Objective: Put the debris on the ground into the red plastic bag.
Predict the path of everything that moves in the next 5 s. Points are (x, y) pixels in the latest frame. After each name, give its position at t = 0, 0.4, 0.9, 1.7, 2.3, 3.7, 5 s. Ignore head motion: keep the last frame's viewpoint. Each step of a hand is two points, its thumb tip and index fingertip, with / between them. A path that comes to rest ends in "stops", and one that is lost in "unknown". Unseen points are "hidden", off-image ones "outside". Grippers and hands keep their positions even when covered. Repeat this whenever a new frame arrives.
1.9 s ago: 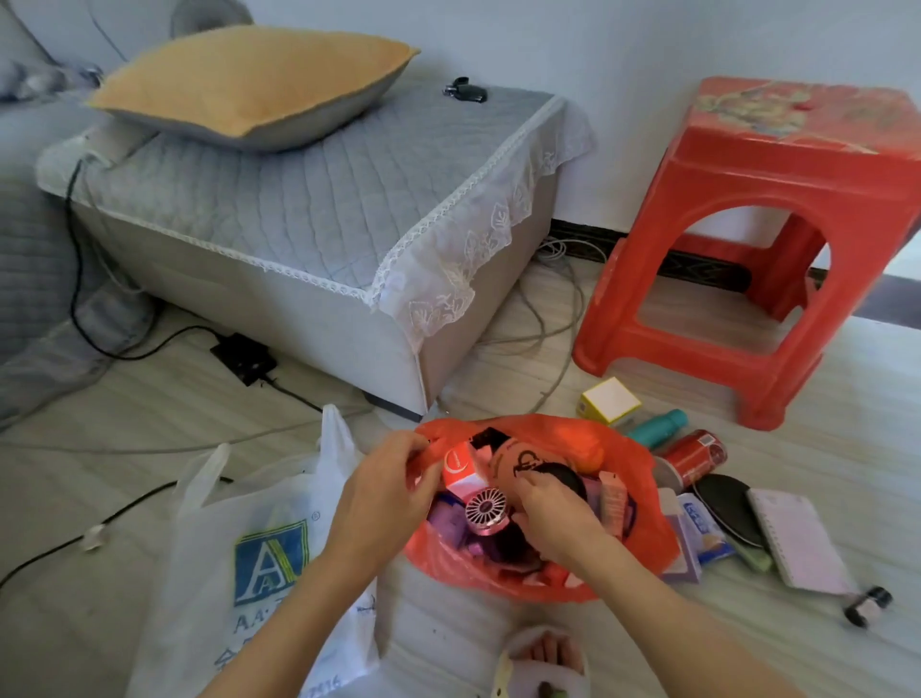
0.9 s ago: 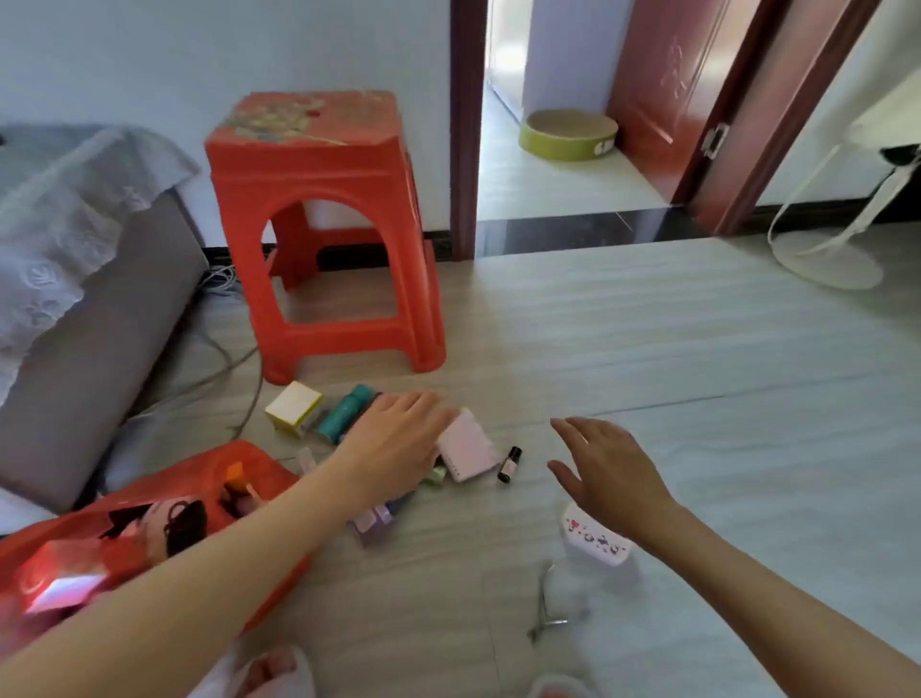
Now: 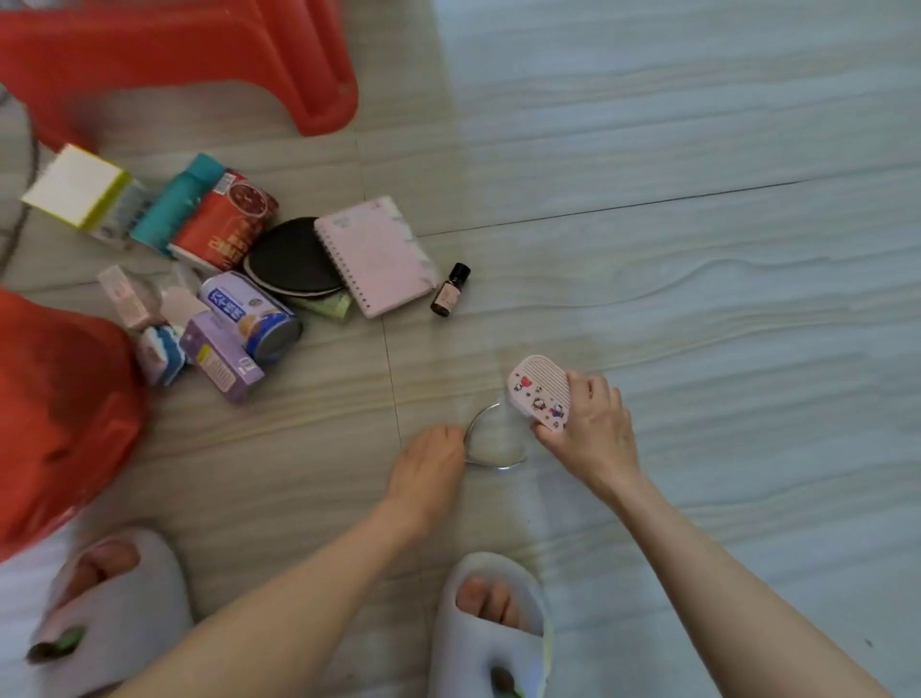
pink oval case with cartoon print: (540, 391) (518, 399) outside outside outside hidden outside
metal nail nippers: (486, 439) (441, 428) hidden hidden hidden hidden hidden
pink spiral notebook: (376, 256) (376, 256) (376, 256) (376, 256) (376, 256) (387, 253) outside
small dark bottle with pink label: (450, 289) (450, 289) (450, 289) (450, 289) (450, 289) (455, 297) outside
left hand: (450, 451)/(454, 440) (420, 436)/(417, 427) outside outside outside (371, 293)/(379, 260) unknown
right hand: (538, 420)/(570, 373) (514, 427)/(548, 374) (47, 322)/(102, 100) outside outside (445, 343)/(455, 303) outside

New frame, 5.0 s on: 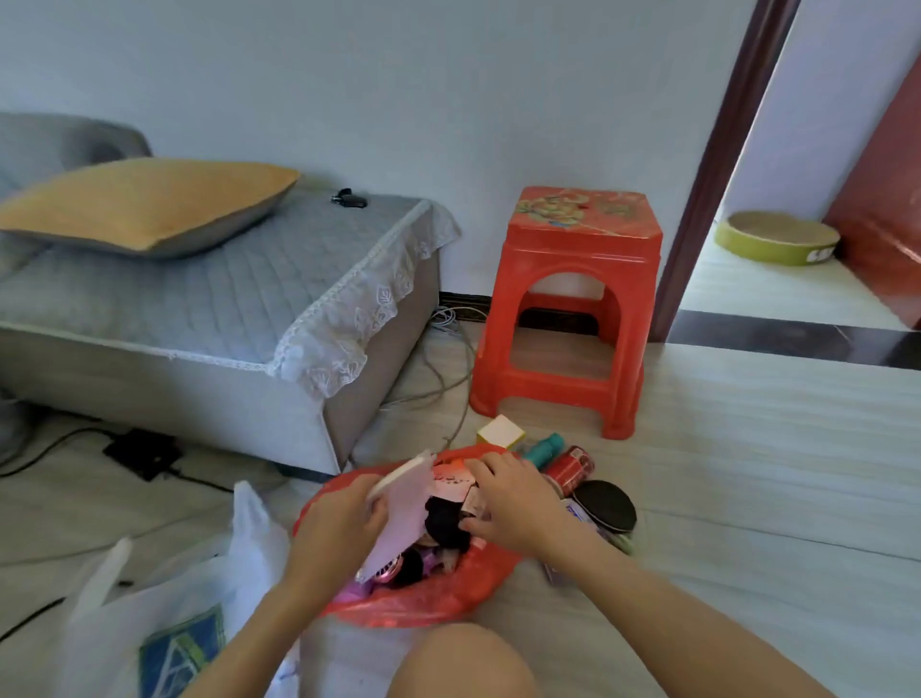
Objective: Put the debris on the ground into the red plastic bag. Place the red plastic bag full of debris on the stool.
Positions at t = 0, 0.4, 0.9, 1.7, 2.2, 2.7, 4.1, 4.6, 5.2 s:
red plastic bag: (417, 547) (417, 547) (422, 546) (414, 548) (557, 502) outside (613, 141) (579, 184) (576, 200)
pink spiral notebook: (399, 515) (415, 533) (610, 99) stops
left hand: (380, 495)/(385, 486) (395, 531)/(397, 511) (328, 516)/(315, 530) (363, 426)/(365, 450) (505, 165)/(498, 135) outside outside outside outside
right hand: (460, 514)/(465, 456) (470, 533)/(488, 490) (515, 512)/(517, 524) (513, 435)/(522, 433) (798, 136)/(854, 88) outside outside outside outside

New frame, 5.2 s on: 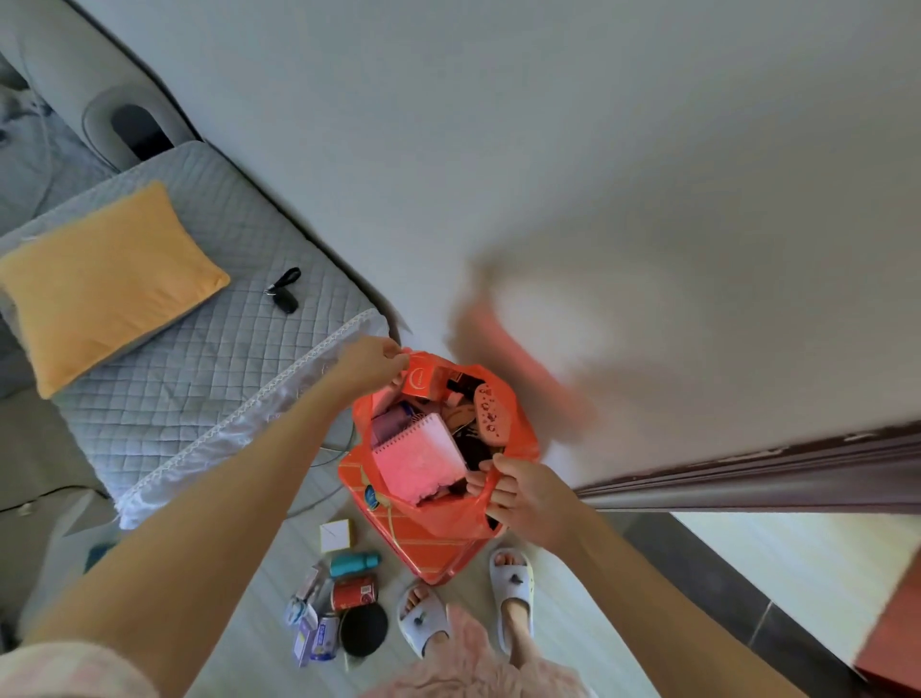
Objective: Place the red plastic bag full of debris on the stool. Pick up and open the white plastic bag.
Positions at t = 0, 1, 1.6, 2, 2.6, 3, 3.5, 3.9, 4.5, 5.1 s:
white plastic bag with blue logo: (79, 547) (79, 547) (79, 547) (79, 547) (79, 547) (79, 547) (79, 547) (76, 592) outside outside
left hand: (404, 357)/(402, 369) (243, 675)/(177, 655) outside outside outside outside (39, 569)/(28, 542) (47, 551)/(58, 544) outside outside
right hand: (487, 462)/(475, 472) (293, 615)/(289, 540) outside outside outside outside (110, 566)/(137, 550) (143, 564)/(145, 568) (66, 668)/(53, 681) outside

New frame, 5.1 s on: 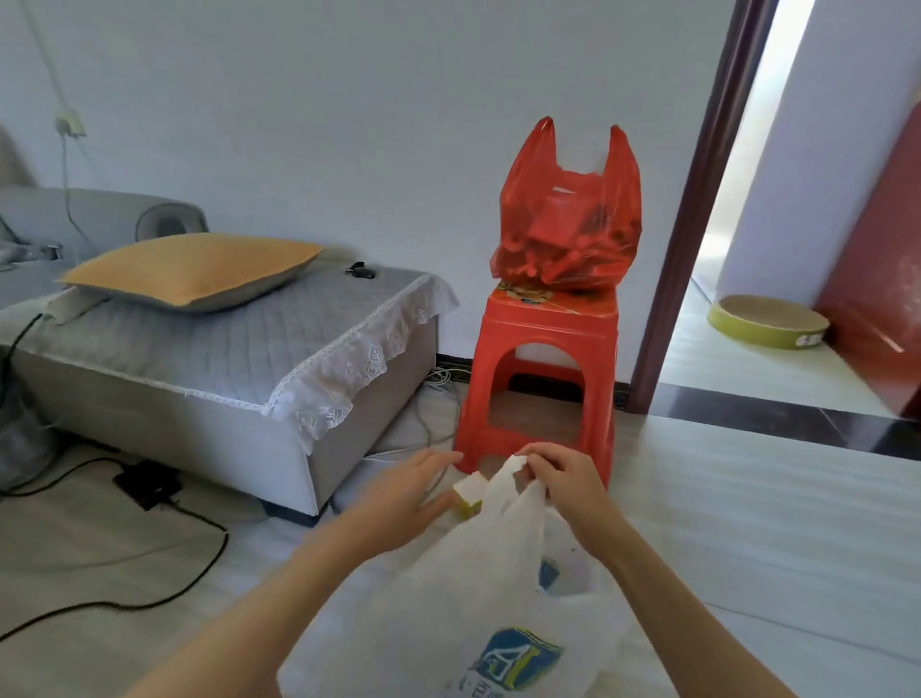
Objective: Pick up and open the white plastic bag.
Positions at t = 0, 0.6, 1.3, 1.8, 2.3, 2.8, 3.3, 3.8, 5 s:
white plastic bag with blue logo: (475, 612) (524, 582) (408, 578) (422, 575) (417, 574) (424, 564) (394, 577) (425, 570) (412, 596)
left hand: (461, 490)/(467, 448) (504, 453)/(512, 450) (391, 466)/(411, 464) (382, 465)/(389, 454) (406, 470)/(408, 476) (356, 446)/(375, 449) (407, 458)/(415, 442) (407, 443)/(410, 451) (436, 471)/(438, 458)
right hand: (531, 457)/(511, 461) (553, 461)/(542, 460) (467, 497)/(465, 487) (434, 460)/(432, 467) (440, 441)/(430, 449) (400, 474)/(403, 431) (435, 451)/(429, 455) (439, 475)/(446, 469) (443, 447)/(438, 450)

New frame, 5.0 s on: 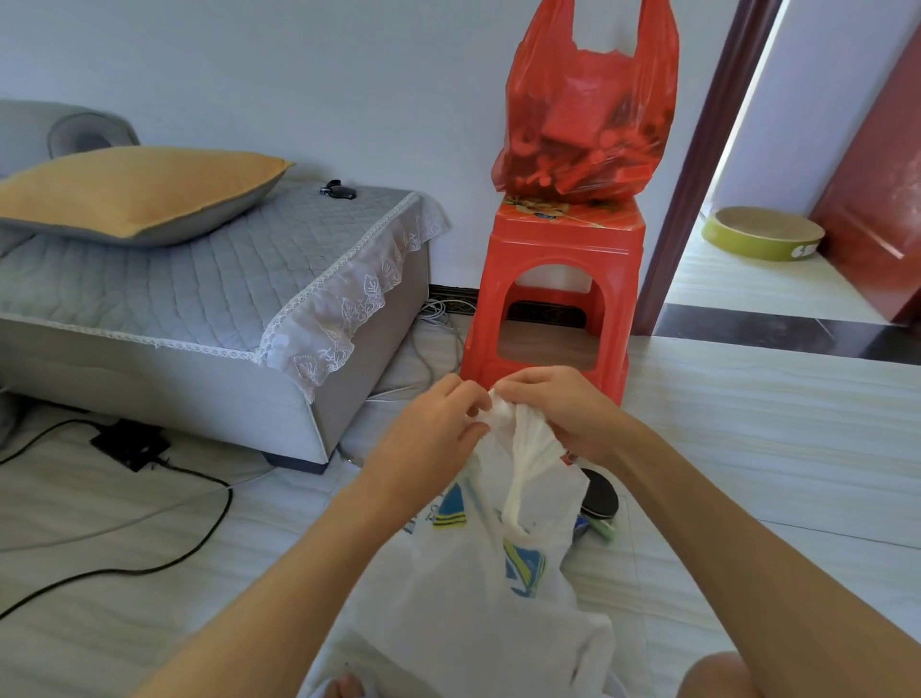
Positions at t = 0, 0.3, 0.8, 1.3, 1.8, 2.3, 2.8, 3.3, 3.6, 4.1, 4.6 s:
white plastic bag with blue logo: (482, 561) (524, 528) (437, 522) (384, 536) (388, 525) (413, 507) (412, 513) (436, 525) (442, 520) (471, 509) (443, 518)
left hand: (491, 418)/(489, 402) (466, 395)/(472, 399) (399, 389)/(405, 394) (364, 408)/(380, 409) (375, 389)/(390, 388) (388, 374)/(402, 370) (426, 376)/(416, 342) (395, 376)/(414, 370) (371, 383)/(405, 371) (338, 398)/(367, 379) (428, 378)/(434, 392)
right hand: (493, 389)/(485, 393) (502, 404)/(497, 395) (443, 392)/(467, 349) (483, 412)/(470, 425) (427, 404)/(444, 379) (429, 408)/(443, 390) (474, 363)/(469, 380) (425, 412)/(451, 352) (467, 429)/(467, 396) (525, 371)/(513, 364) (497, 377)/(485, 372)

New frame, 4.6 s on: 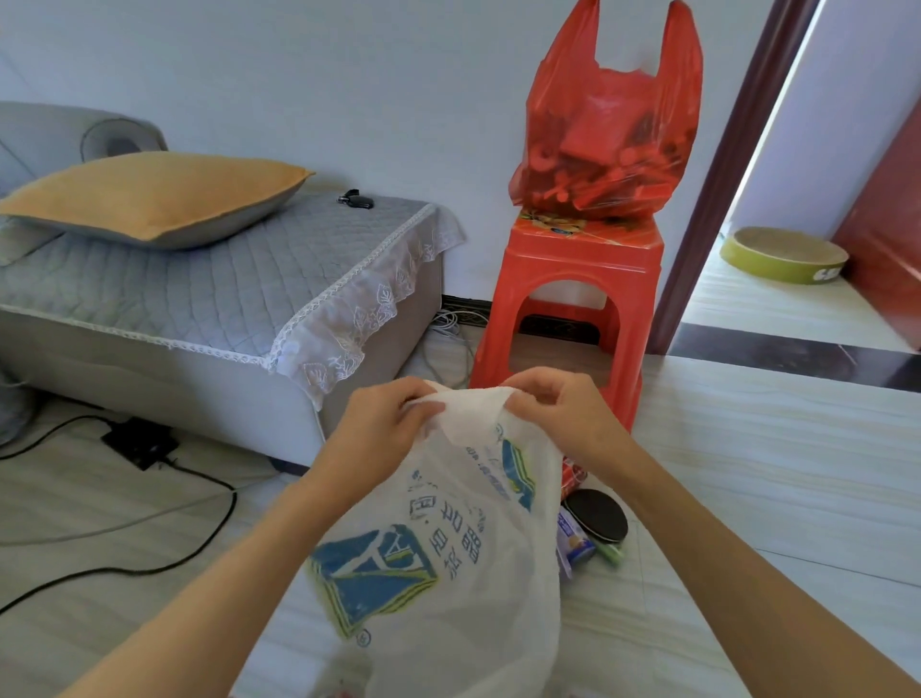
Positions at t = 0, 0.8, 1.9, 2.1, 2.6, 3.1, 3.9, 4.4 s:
white plastic bag with blue logo: (446, 540) (461, 513) (451, 515) (447, 549) (410, 545) (441, 501) (427, 546) (379, 513)
left hand: (437, 394)/(442, 408) (396, 364)/(415, 383) (446, 397)/(441, 393) (385, 392)/(414, 384) (373, 387)/(355, 419) (338, 391)/(347, 402) (363, 373)/(395, 393) (371, 366)/(357, 342)
right hand: (508, 395)/(495, 389) (455, 422)/(479, 346) (472, 371)/(467, 373) (478, 411)/(474, 390) (537, 408)/(534, 408) (548, 408)/(530, 403) (408, 441)/(423, 395) (464, 396)/(466, 410)

